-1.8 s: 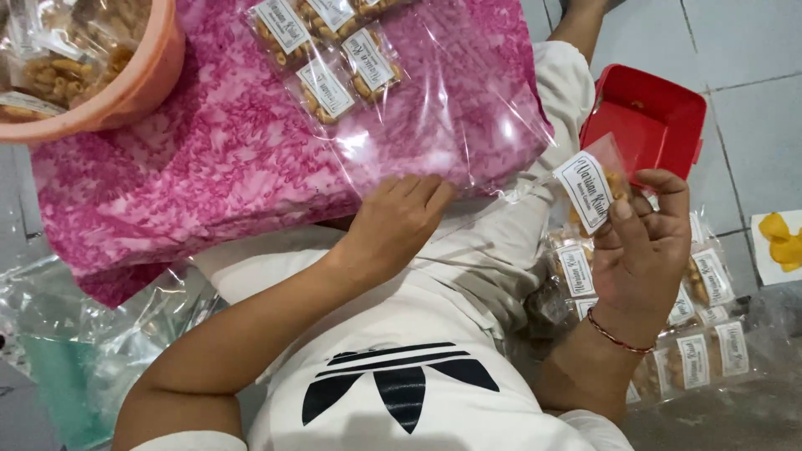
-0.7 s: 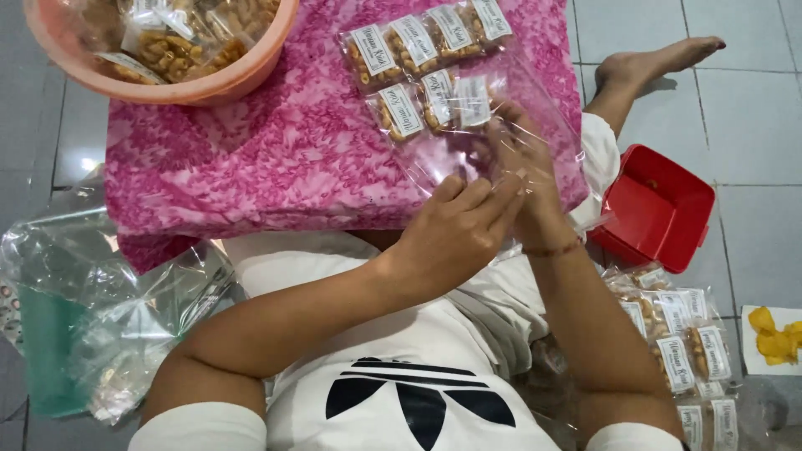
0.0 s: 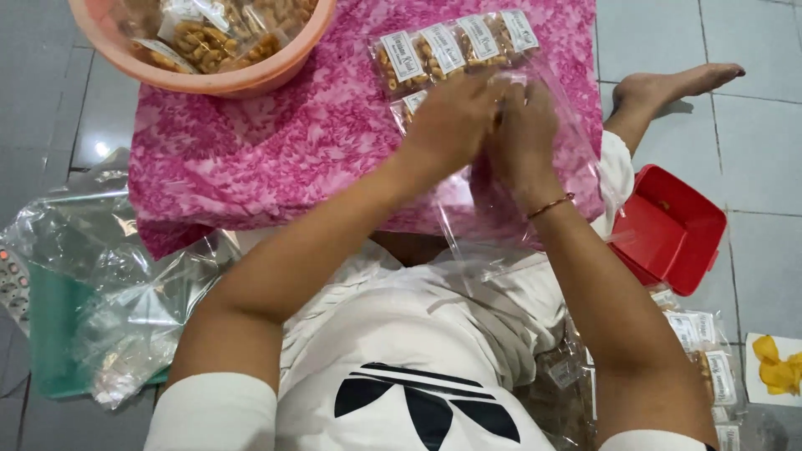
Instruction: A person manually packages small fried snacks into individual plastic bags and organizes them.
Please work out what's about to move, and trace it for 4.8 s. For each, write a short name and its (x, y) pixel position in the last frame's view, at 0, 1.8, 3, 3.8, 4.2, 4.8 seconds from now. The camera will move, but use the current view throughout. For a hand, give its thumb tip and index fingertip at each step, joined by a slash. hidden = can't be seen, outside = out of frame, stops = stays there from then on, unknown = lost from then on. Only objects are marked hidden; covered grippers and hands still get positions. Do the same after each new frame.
labeled snack packet: hidden hidden (187, 25) (462, 232) (483, 240) (489, 268)
orange plastic basin of snack packets: (203, 13) (203, 13) outside (256, 4) stops
left hand: (489, 104)/(508, 76) outside (137, 57)/(106, 39) (467, 217)/(472, 221) (486, 264)/(491, 240) (494, 304)/(505, 269)
right hand: (500, 109)/(501, 98) (487, 48)/(467, 26) outside (525, 148)/(522, 132) (541, 175)/(542, 161) (540, 242)/(535, 225)

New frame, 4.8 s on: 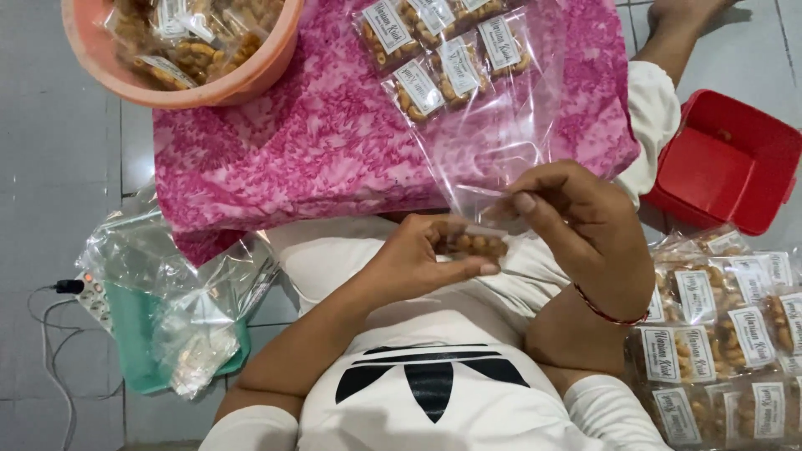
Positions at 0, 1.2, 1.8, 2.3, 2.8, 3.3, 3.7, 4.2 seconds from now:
labeled snack packet: (475, 238) (379, 124) (346, 51) (365, 96) (454, 181) (461, 186) (453, 191) (456, 193)
large clear plastic bag: (476, 100) (492, 113) (473, 99) (484, 98) stops
left hand: (487, 274)/(498, 237) (374, 116)/(377, 105) (345, 37)/(332, 46) (375, 95)/(380, 84) (462, 209)/(465, 187) (470, 220)/(452, 208) (475, 226)/(464, 202) (470, 234)/(464, 208)
right hand: (520, 205)/(513, 187) (644, 160)/(661, 151) (600, 182)/(602, 178) (694, 141)/(662, 139) (477, 155)/(473, 149) (489, 146)/(483, 147) (481, 151)/(474, 154) (477, 154)/(472, 155)

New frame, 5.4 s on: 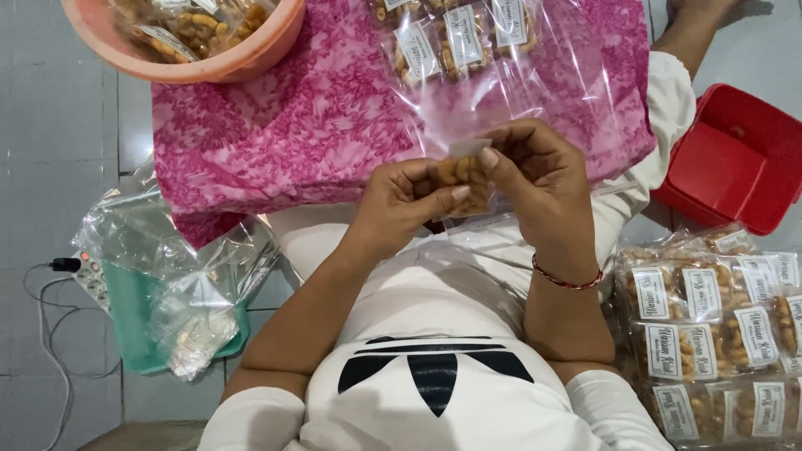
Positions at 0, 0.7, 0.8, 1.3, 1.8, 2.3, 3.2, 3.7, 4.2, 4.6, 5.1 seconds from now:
labeled snack packet: (465, 179) (470, 186) (469, 185) (459, 189) (457, 186) (447, 185) (451, 185) (457, 185) (458, 188) stops
left hand: (467, 192)/(464, 177) (468, 205)/(461, 184) (471, 205)/(463, 175) (447, 171)/(453, 159) (467, 208)/(461, 176) (465, 207)/(456, 182) (468, 204)/(461, 173) (482, 189)/(458, 202) (483, 199)/(472, 198) (447, 164)/(454, 159) (440, 159)/(444, 144)
right hand: (482, 155)/(483, 139) (484, 153)/(485, 139) (480, 155)/(484, 141) (470, 159)/(472, 146) (474, 153)/(474, 142) (460, 179)/(467, 128) (471, 150)/(471, 139) (476, 156)/(472, 143) (479, 152)/(476, 142) (476, 155)/(482, 125) (479, 161)/(476, 141)

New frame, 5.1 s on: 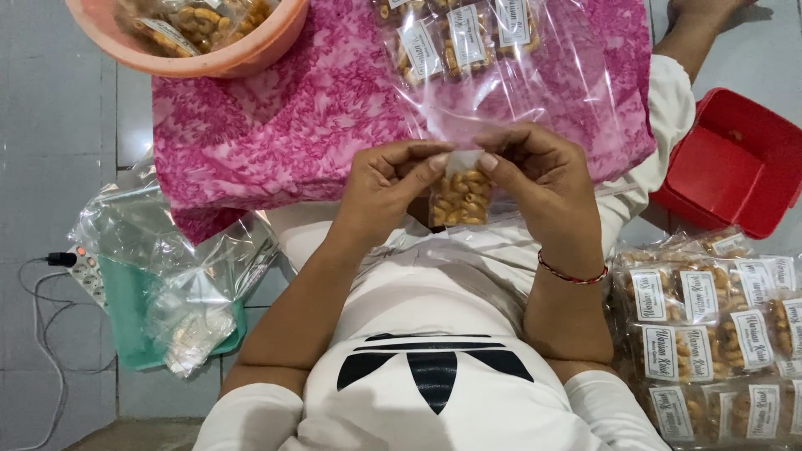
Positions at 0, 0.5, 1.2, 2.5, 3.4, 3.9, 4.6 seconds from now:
labeled snack packet: (460, 190) (459, 196) (466, 152) (562, 216) (572, 222) (529, 97) (513, 13)
large clear plastic bag: (503, 84) (503, 84) (503, 84) (503, 84) (509, 79) (479, 72) (471, 71)
left hand: (444, 157)/(449, 143) (418, 165)/(438, 151) (431, 152)/(388, 97) (507, 237)/(516, 186) (551, 148)/(548, 165) (564, 142)/(580, 125) (559, 145)/(585, 119)
right hand: (484, 160)/(481, 140) (497, 165)/(486, 156) (472, 154)/(477, 136) (584, 249)/(600, 219) (605, 241)/(605, 229) (544, 147)/(539, 124) (536, 72)/(545, 34)

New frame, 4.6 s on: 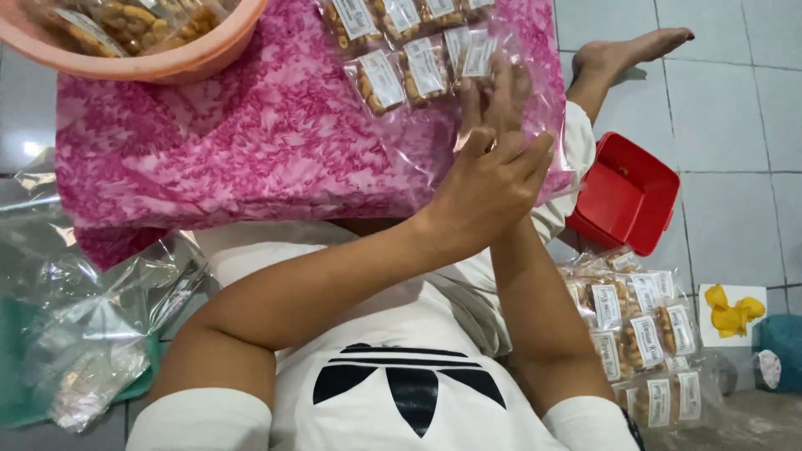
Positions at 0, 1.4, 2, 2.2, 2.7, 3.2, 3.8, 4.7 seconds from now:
labeled snack packet: (481, 58) (502, 43) (496, 50) (491, 46) (490, 44) (498, 48) (496, 43) (490, 45)
left hand: (516, 173)/(539, 153) (518, 187)/(533, 167) (520, 194)/(541, 165) (524, 191)/(543, 167) (524, 191)/(544, 164) (524, 190)/(541, 171) stops
right hand: (492, 110)/(503, 79) (463, 78)/(460, 72) (438, 75)/(473, 49) (430, 65)/(466, 44) (428, 79)/(471, 41) (397, 122)/(412, 72) (442, 81)/(460, 67) (430, 76)/(457, 56)

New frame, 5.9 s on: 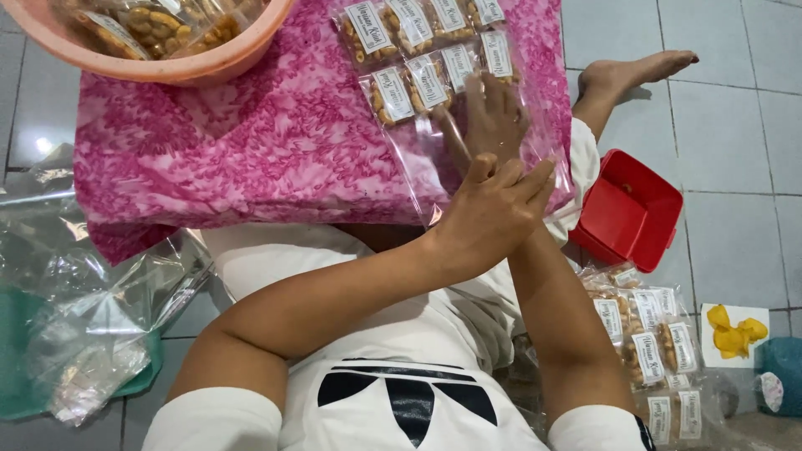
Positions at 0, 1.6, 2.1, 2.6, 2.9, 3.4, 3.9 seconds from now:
labeled snack packet: hidden hidden hidden hidden hidden (396, 217) (441, 220)
orange plastic basin of snack packets: (153, 8) outside (169, 0) (158, 2) stops
left hand: (522, 201)/(544, 180) outside (212, 111)/(207, 80) (235, 4)/outside outside (386, 179)/(396, 182) (455, 232)/(458, 177)
right hand: (437, 123)/(443, 96) (386, 265)/(371, 259) (399, 247)/(389, 244) (394, 249)/(383, 249) (388, 257)/(380, 245) (409, 257)/(410, 185) (465, 169)/(466, 156)

